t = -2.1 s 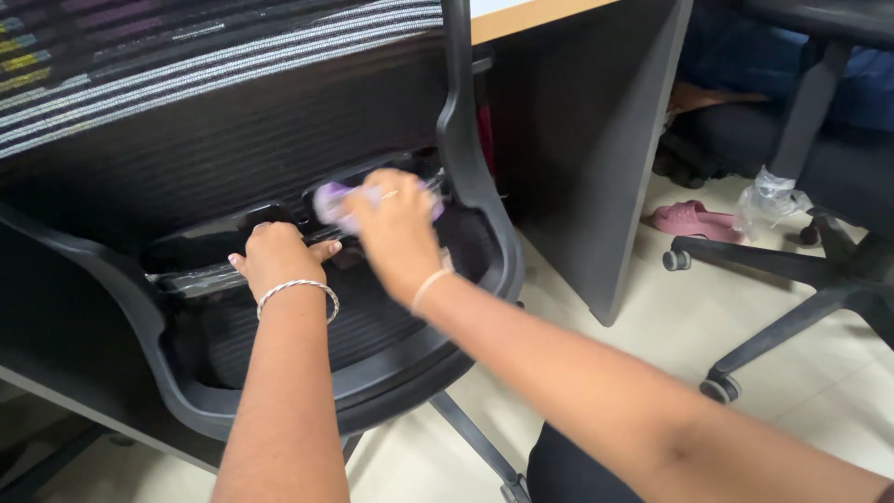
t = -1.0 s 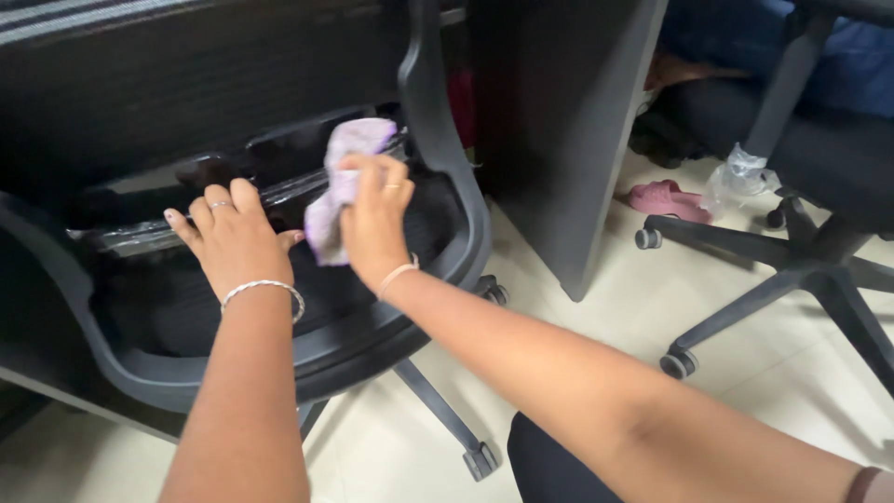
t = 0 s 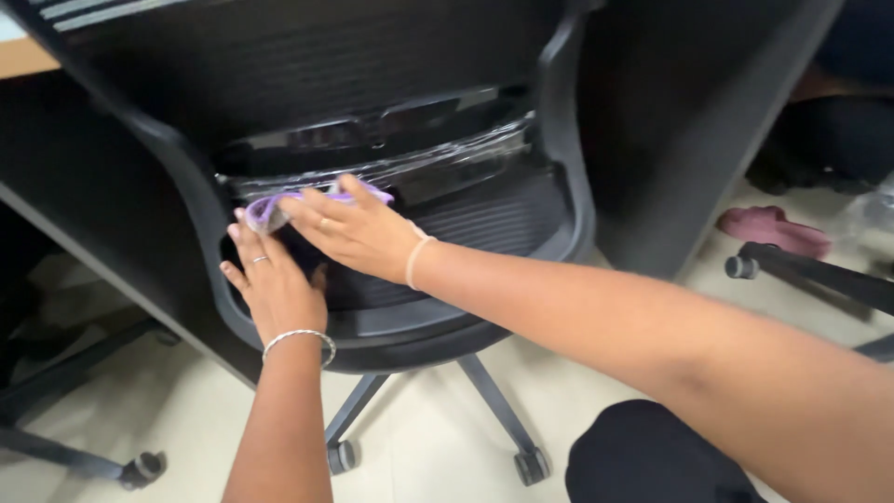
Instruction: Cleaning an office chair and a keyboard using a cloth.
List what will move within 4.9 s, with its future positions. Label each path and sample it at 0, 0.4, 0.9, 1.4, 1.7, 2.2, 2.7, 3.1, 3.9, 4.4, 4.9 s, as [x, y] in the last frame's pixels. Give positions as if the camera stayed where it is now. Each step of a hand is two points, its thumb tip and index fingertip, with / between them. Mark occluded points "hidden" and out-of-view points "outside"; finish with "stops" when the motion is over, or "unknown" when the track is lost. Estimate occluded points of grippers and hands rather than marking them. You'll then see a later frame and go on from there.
purple and white cloth: [300, 207] [296, 236] [282, 309] [263, 304] [281, 310] [215, 267] [248, 313] [264, 310] [289, 310] [267, 304] [342, 305]
left hand: [322, 268]/[260, 212] [282, 281]/[222, 247] [234, 306]/[193, 275] [235, 309]/[196, 277] [235, 311]/[198, 282] [234, 304]/[204, 284] [236, 321]/[199, 284] [226, 298]/[196, 282] [244, 301]/[208, 293] [241, 302]/[207, 296] [322, 300]/[304, 279]
right hand: [324, 235]/[293, 211] [322, 272]/[285, 253] [317, 335]/[270, 319] [291, 339]/[257, 313] [303, 337]/[270, 316] [223, 305]/[198, 250] [270, 346]/[230, 315] [295, 344]/[248, 329] [297, 345]/[277, 316] [282, 342]/[254, 316] [346, 337]/[336, 318]

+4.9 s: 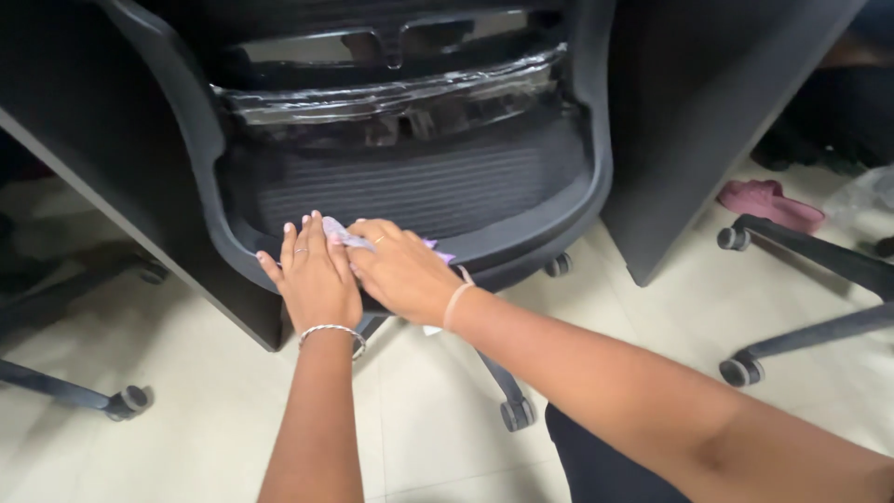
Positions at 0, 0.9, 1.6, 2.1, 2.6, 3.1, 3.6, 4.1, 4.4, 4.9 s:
purple and white cloth: [356, 242] [433, 233] [385, 258] [453, 245] [466, 263] [403, 250] [324, 277] [381, 281] [350, 277] [351, 289]
left hand: [333, 237]/[314, 215] [334, 249]/[313, 220] [333, 251]/[318, 223] [421, 224]/[415, 224] [410, 227]/[410, 244] [363, 232]/[362, 222] [259, 244]/[198, 227] [264, 246]/[205, 234] [267, 247]/[207, 234] [270, 249]/[210, 240]
right hand: [360, 274]/[350, 255] [432, 265]/[425, 249] [400, 287]/[383, 262] [454, 253]/[449, 235] [442, 255]/[445, 244] [419, 284]/[394, 255] [362, 303]/[319, 283] [342, 312]/[308, 292] [310, 322]/[278, 305] [357, 321]/[337, 311]

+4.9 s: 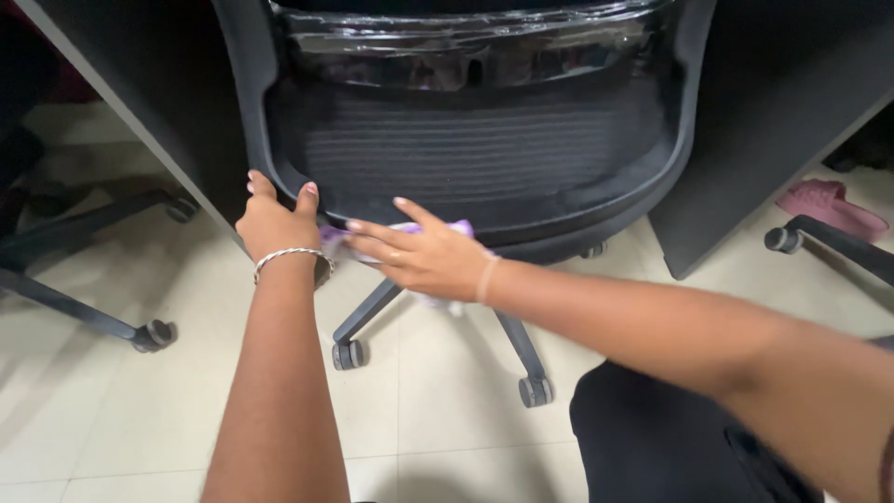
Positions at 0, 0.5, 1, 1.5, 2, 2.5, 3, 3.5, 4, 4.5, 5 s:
purple and white cloth: [391, 240] [371, 227] [339, 215] [358, 228] [433, 249] [447, 216] [517, 222] [549, 193] [655, 177] [666, 186] [650, 222]
left hand: [311, 190]/[252, 174] [296, 186]/[253, 172] [328, 215]/[213, 146] [339, 229]/[246, 157] [395, 199]/[391, 184] [403, 192]/[391, 193] [480, 173]/[480, 185] [525, 163]/[517, 174] [634, 142]/[617, 161] [631, 164]/[607, 184] [633, 172]/[617, 179]
right hand: [394, 274]/[375, 262] [382, 248]/[342, 225] [270, 165]/[225, 135] [286, 183]/[252, 162] [434, 268]/[408, 245] [443, 238]/[429, 212] [511, 243]/[497, 221] [518, 237]/[531, 195] [555, 204]/[641, 164] [611, 204]/[651, 175] [634, 216]/[668, 200]

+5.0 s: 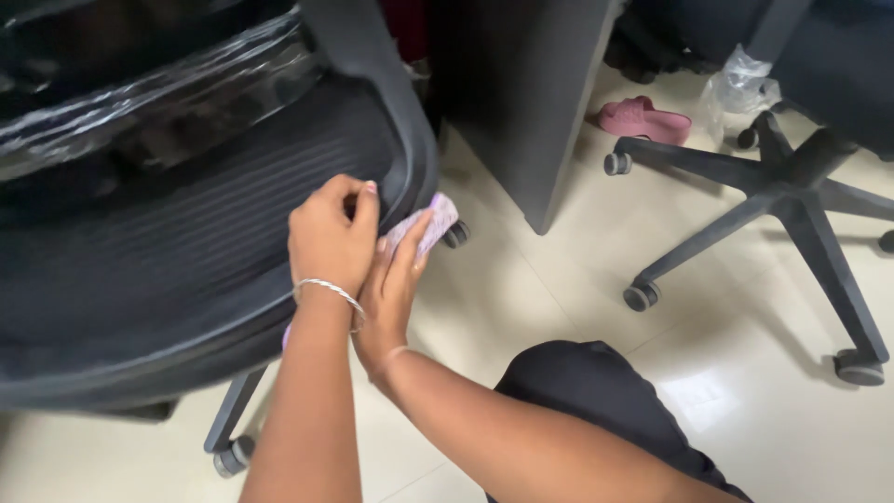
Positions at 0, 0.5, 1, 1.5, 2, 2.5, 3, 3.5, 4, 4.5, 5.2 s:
purple and white cloth: [416, 231] [316, 374] [276, 401] [201, 408] [200, 417] [225, 384] [207, 392] [330, 329] [355, 410] outside outside
left hand: [374, 187]/[369, 197] [263, 316]/[241, 271] [242, 411]/[217, 374] [230, 423]/[186, 404] [190, 438]/[158, 418] [192, 463]/[169, 443] [238, 406]/[187, 394] [326, 329]/[339, 331] [302, 355]/[312, 344] outside outside
right hand: [390, 234]/[430, 199] [324, 313]/[312, 306] [260, 367]/[249, 375] [213, 415]/[163, 397] [201, 419]/[182, 410] [226, 366]/[200, 369] [236, 410]/[206, 408] [351, 344]/[335, 335] [348, 402]/[342, 405] outside outside

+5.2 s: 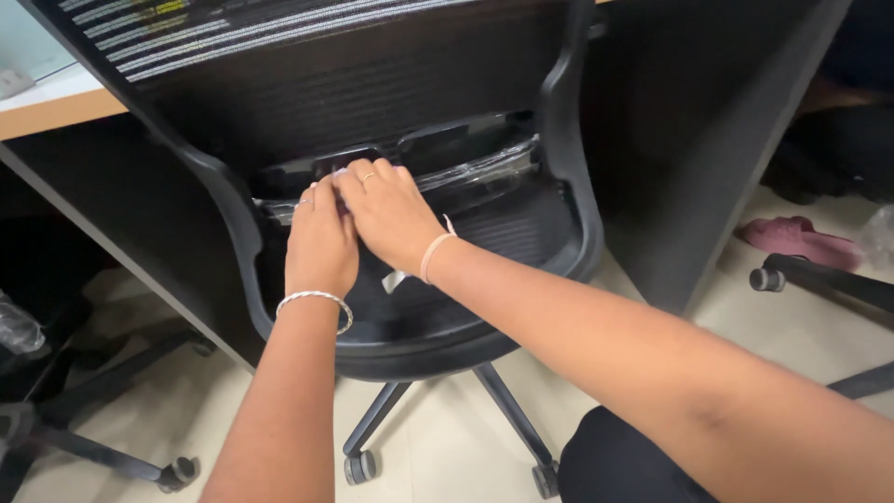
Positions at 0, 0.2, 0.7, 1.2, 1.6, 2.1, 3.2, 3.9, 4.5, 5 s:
purple and white cloth: [384, 238] [363, 217] [356, 216] [374, 201] [343, 209] [359, 221] [364, 231] [176, 310] [34, 303] outside
left hand: [348, 208]/[338, 179] [330, 205]/[331, 191] [323, 206]/[317, 197] [329, 205]/[316, 191] [326, 202]/[320, 193] [334, 199]/[330, 193] [331, 207]/[332, 194] [212, 302]/[192, 289] [69, 344]/[50, 322] outside
right hand: [352, 211]/[338, 185] [367, 214]/[353, 185] [362, 218]/[348, 185] [374, 215]/[351, 186] [348, 213]/[335, 191] [355, 213]/[354, 198] [359, 215]/[347, 195] [195, 345]/[166, 328] [41, 321]/[31, 316] outside

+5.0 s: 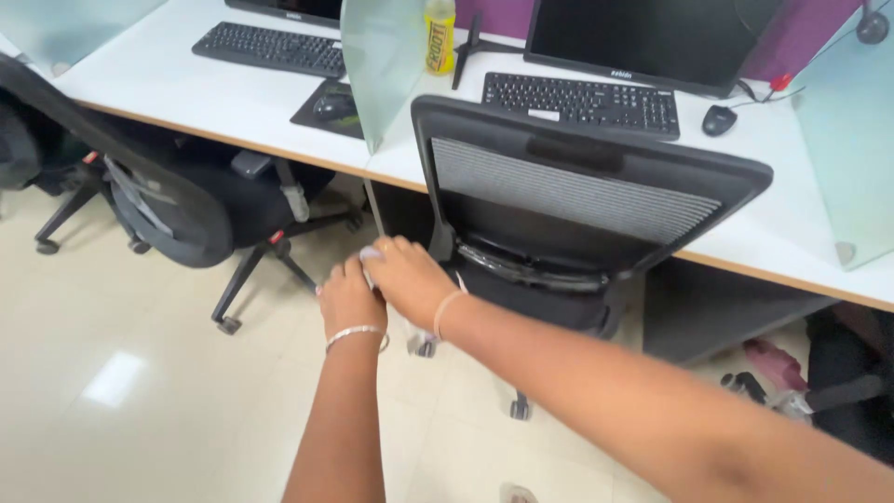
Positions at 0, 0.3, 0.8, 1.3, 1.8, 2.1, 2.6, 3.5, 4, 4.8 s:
purple and white cloth: [377, 268] [370, 238] [277, 136] [279, 13] outside outside outside outside outside [295, 85]
left hand: [378, 290]/[359, 256] [374, 262]/[352, 231] [297, 172]/[282, 144] [310, 73]/[304, 45] outside outside outside outside outside [299, 107]/[307, 107]
right hand: [382, 279]/[367, 262] [378, 257]/[360, 236] [289, 156]/[271, 129] [284, 41]/[270, 5] outside outside outside outside outside [294, 98]/[309, 78]

